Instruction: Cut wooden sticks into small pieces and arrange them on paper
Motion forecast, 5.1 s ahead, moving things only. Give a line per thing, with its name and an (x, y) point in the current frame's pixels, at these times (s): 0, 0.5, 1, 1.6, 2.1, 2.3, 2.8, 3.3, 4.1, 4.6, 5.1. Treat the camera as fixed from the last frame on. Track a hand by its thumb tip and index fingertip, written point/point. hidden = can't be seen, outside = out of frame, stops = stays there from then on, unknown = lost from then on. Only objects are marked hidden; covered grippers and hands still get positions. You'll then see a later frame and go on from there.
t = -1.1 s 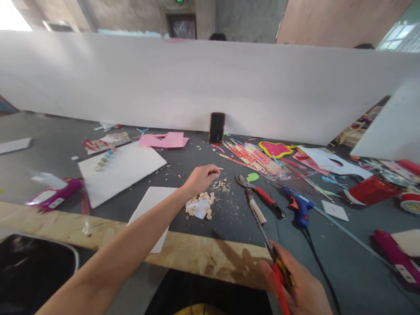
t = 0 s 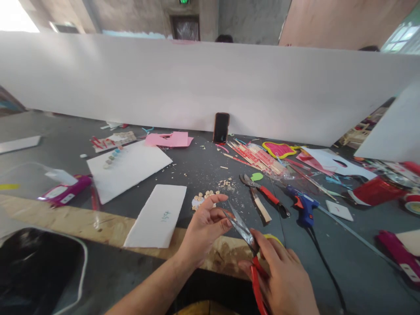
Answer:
scissors with red and yellow handles: (253, 244) (256, 246) (258, 245) (257, 251) (257, 252) (259, 252) (260, 253) (261, 253) (262, 256) (261, 256) (279, 245)
tiny wooden stick stub: (228, 216) (229, 219) (230, 221) (230, 224) (230, 225) (231, 226) (235, 230) (238, 233) (236, 232) (238, 233) (239, 224)
left hand: (235, 218)/(226, 198) (237, 219)/(223, 202) (236, 220)/(226, 202) (235, 223)/(223, 205) (235, 224)/(223, 207) (236, 224)/(225, 208) (239, 228)/(229, 209) (239, 227)/(230, 210) (240, 228)/(232, 209) (240, 227)/(231, 210) (238, 223)/(231, 206)
right hand: (250, 257)/(253, 231) (253, 256)/(254, 232) (250, 265)/(254, 231) (251, 267)/(253, 236) (254, 266)/(255, 237) (255, 266)/(256, 238) (250, 278)/(255, 237) (262, 265)/(261, 242) (252, 284)/(255, 240) (254, 272)/(256, 245) (275, 255)/(275, 233)

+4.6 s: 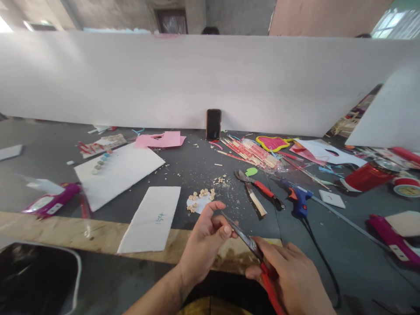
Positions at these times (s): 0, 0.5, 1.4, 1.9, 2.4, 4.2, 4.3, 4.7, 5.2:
scissors with red and yellow handles: (257, 250) (275, 237) (274, 234) (269, 236) (274, 237) hidden hidden (324, 226) hidden
tiny wooden stick stub: (232, 229) (233, 220) hidden hidden hidden hidden hidden hidden hidden
short wooden stick piece: (219, 164) (219, 164) (219, 164) (219, 164) (219, 164) hidden hidden (198, 194) (186, 205)
left hand: (233, 223)/(224, 207) (231, 219)/(224, 203) (216, 182)/(218, 176) (224, 175)/(225, 173) (207, 167)/(206, 164) (201, 183)/(205, 188) (198, 184)/(201, 188) (198, 196)/(203, 198) (190, 206)/(195, 210)
right hand: (250, 266)/(252, 239) (271, 248)/(270, 226) (269, 244)/(273, 225) (267, 245)/(269, 226) (271, 245)/(274, 227) unknown

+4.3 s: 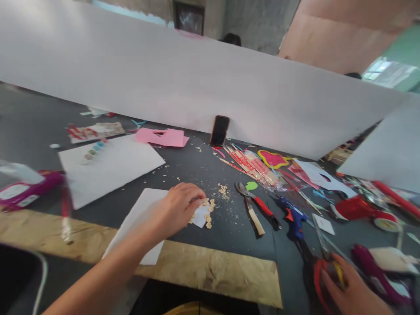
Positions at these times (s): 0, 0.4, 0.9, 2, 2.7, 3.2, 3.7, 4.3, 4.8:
short wooden stick piece: hidden (201, 210) (195, 225) (187, 228) (192, 234) hidden hidden (189, 234) (190, 235)
left hand: (203, 197)/(205, 202) (201, 210)/(205, 213) (193, 221)/(197, 227) (184, 224)/(187, 231) (185, 234)/(192, 233) (183, 232)/(189, 230) (183, 233)/(190, 230) (183, 236)/(189, 233) unknown

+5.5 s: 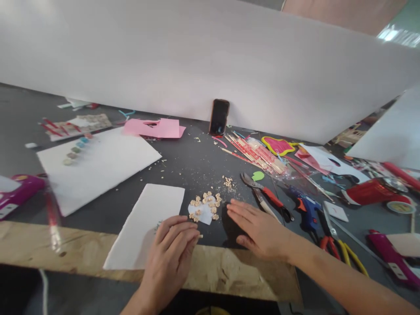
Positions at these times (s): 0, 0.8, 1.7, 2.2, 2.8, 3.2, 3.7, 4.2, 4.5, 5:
pruning shears with red and beige handles: (262, 193) (262, 193) (269, 192) (315, 230) (266, 236) (261, 238) (261, 239) (263, 245) stops
short wooden stick piece: (200, 236) (199, 234) (208, 233) (242, 228) (236, 213) (238, 215) (237, 219) (240, 229) (241, 229) (240, 234)
left hand: (193, 236)/(200, 235) (193, 235)/(200, 234) (199, 233)/(208, 232) (240, 230)/(242, 230) (237, 215)/(240, 217) (238, 215)/(241, 221) (237, 222)/(241, 231) (239, 231)/(242, 245) (241, 234)/(243, 243) (242, 235)/(246, 250)
right hand: (237, 237)/(227, 211) (244, 197)/(233, 189) (271, 198)/(271, 202) (321, 253)/(313, 217) (280, 271)/(269, 242) (280, 274)/(268, 247) (280, 271)/(270, 246) (266, 264)/(271, 237) (269, 261)/(273, 236) (269, 263)/(272, 233)

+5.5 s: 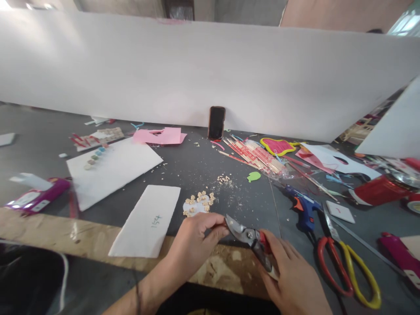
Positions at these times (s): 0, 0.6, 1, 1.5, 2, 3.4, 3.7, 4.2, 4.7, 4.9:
pruning shears with red and beige handles: (254, 241) (253, 246) (255, 243) (254, 243) (252, 245) (254, 249) (256, 243) stops
left hand: (225, 227)/(228, 236) (224, 231)/(230, 246) (226, 229)/(228, 244) (223, 228)/(227, 243) (223, 231)/(228, 246) (227, 232)/(230, 250) (227, 231)/(230, 240) (225, 232)/(231, 248) (226, 229)/(230, 244) (227, 230)/(231, 248)
right hand: (262, 258)/(261, 231) (262, 262)/(257, 229) (265, 260)/(258, 232) (265, 260)/(257, 224) (259, 262)/(258, 227) (263, 264)/(260, 242) (268, 261)/(262, 237) (265, 261)/(260, 231) (269, 263)/(260, 239) (268, 261)/(260, 231)

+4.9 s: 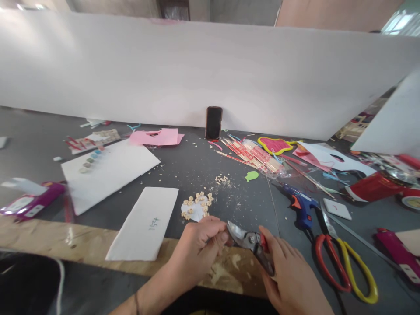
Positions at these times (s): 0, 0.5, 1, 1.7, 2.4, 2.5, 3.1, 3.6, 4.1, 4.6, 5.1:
pruning shears with red and beige handles: (254, 243) (253, 244) (253, 243) (249, 244) (254, 233) (255, 229) (260, 228) (260, 228) (260, 228) (261, 229) (272, 238)
short wooden stick piece: (226, 229) (224, 228) (224, 228) (222, 226) (221, 216) (222, 220) (221, 241) (214, 237) (213, 239) (222, 233) (223, 228)
left hand: (224, 231)/(229, 248) (225, 229)/(228, 250) (224, 230)/(228, 246) (223, 227)/(227, 247) (221, 216)/(228, 224) (222, 219)/(229, 226) (221, 239)/(228, 247) (216, 234)/(222, 244) (214, 237)/(221, 243) (221, 234)/(223, 240) (223, 230)/(226, 232)
right hand: (266, 260)/(258, 230) (265, 262)/(258, 238) (265, 257)/(257, 226) (260, 264)/(253, 242) (258, 248)/(259, 223) (258, 244)/(261, 219) (263, 173)/(262, 171) (243, 172)/(245, 168) (236, 177)/(236, 178) (267, 245)/(266, 238) (274, 252)/(267, 240)

